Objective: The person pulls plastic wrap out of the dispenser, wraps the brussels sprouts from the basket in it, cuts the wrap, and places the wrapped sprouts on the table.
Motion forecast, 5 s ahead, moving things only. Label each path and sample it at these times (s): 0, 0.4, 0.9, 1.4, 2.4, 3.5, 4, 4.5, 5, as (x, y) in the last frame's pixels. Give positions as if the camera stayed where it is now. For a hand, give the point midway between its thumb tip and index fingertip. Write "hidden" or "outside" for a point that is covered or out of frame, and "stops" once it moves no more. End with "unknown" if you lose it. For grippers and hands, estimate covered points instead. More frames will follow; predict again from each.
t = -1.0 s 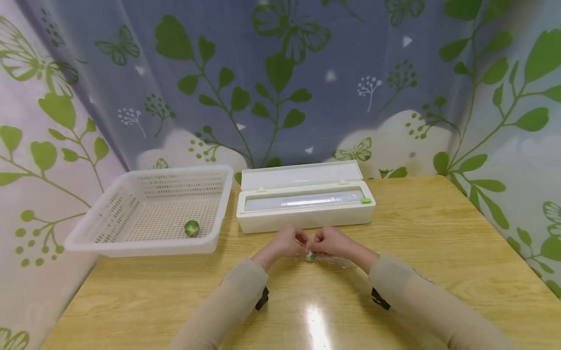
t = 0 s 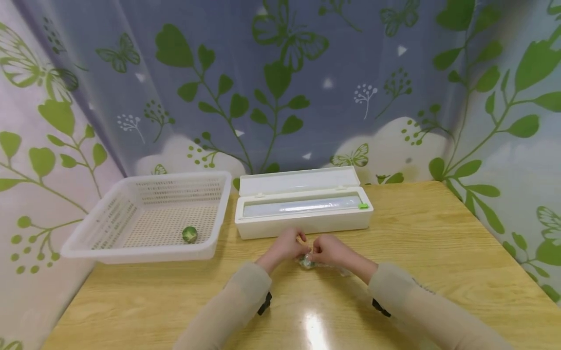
plastic-wrapped brussels sprout: (307, 262) (306, 262) (306, 260) (305, 245) (303, 260) (302, 263) (302, 268) (306, 275) (299, 260)
left hand: (307, 244) (307, 249) (304, 243) (301, 240) (298, 251) (304, 258) (299, 257) (301, 270) (299, 262)
right hand: (312, 254) (312, 253) (307, 251) (306, 237) (303, 247) (303, 261) (302, 264) (304, 265) (301, 257)

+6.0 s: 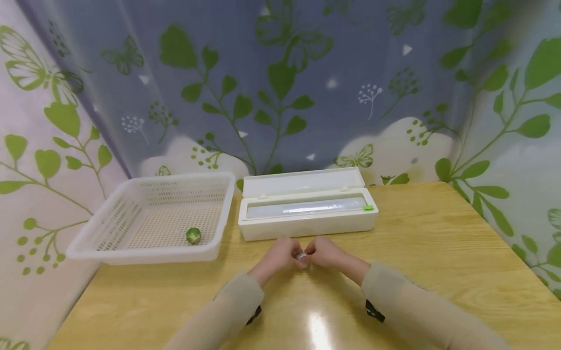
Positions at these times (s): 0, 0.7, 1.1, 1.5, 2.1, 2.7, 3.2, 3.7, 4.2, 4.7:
plastic-wrapped brussels sprout: (302, 258) (304, 261) (302, 261) (304, 255) (306, 255) (305, 254) (304, 254) (302, 255) (301, 248) (304, 247)

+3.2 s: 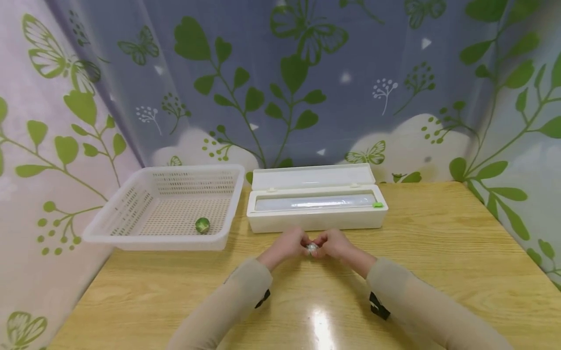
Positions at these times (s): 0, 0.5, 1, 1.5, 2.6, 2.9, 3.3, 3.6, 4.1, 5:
plastic-wrapped brussels sprout: (311, 249) (309, 249) (308, 243) (311, 242) (307, 246) (308, 245) (320, 237) (335, 231) (367, 224) (411, 223)
left hand: (309, 247) (307, 245) (312, 246) (308, 246) (310, 250) (310, 243) (304, 234) (293, 228) (283, 229) (272, 232)
right hand: (311, 247) (312, 246) (308, 241) (306, 242) (308, 248) (310, 245) (321, 236) (335, 230) (366, 223) (407, 222)

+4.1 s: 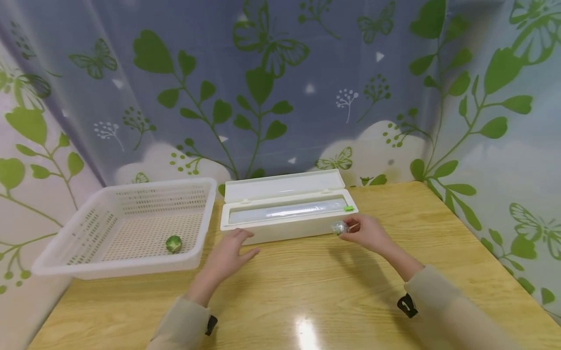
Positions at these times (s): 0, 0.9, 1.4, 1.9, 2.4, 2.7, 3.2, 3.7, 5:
plastic-wrapped brussels sprout: (339, 227) (380, 223) stops
left hand: (258, 239) (248, 243) (249, 246) (250, 246) (249, 243) (248, 239) (252, 222) (258, 220) (254, 215)
right hand: (338, 226) (376, 222) (376, 225) (375, 223) (376, 218) (368, 215) (334, 211) (318, 214) (320, 206)

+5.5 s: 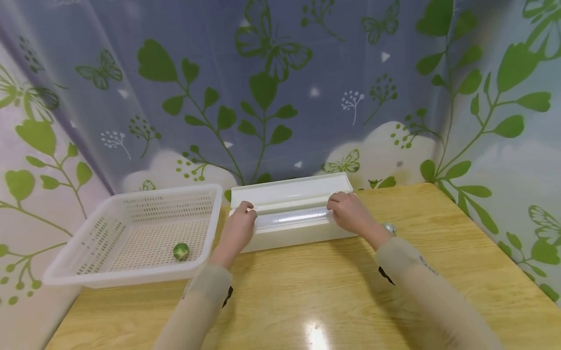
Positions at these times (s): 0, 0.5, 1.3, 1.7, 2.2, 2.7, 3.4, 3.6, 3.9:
clear plastic wrap sheet: (292, 214) (296, 212) (295, 204) (294, 201) (293, 194) (292, 185) (291, 175) (291, 171) (288, 164)
left hand: (256, 216) (253, 218) (247, 204) (242, 197) (237, 187) (235, 172) (231, 151) (228, 145) (221, 136)
right hand: (328, 207) (336, 204) (337, 192) (338, 185) (341, 174) (343, 160) (347, 139) (349, 130) (350, 119)

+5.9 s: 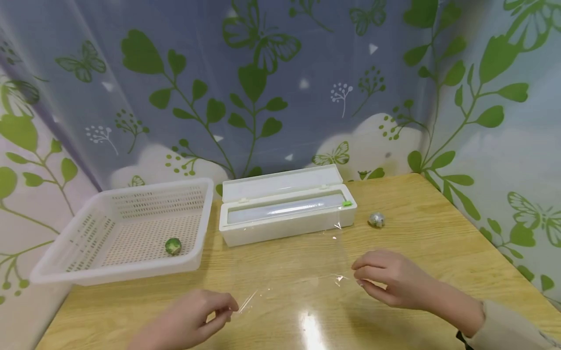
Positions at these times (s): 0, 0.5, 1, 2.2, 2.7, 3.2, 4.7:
clear plastic wrap sheet: (292, 261) (297, 266) (299, 269) (298, 271) (298, 273) stops
left hand: (237, 305) (250, 319) (254, 331) (254, 325) (247, 331) (246, 331) (200, 218)
right hand: (353, 276) (370, 304) (363, 309) (356, 301) (363, 308) stops

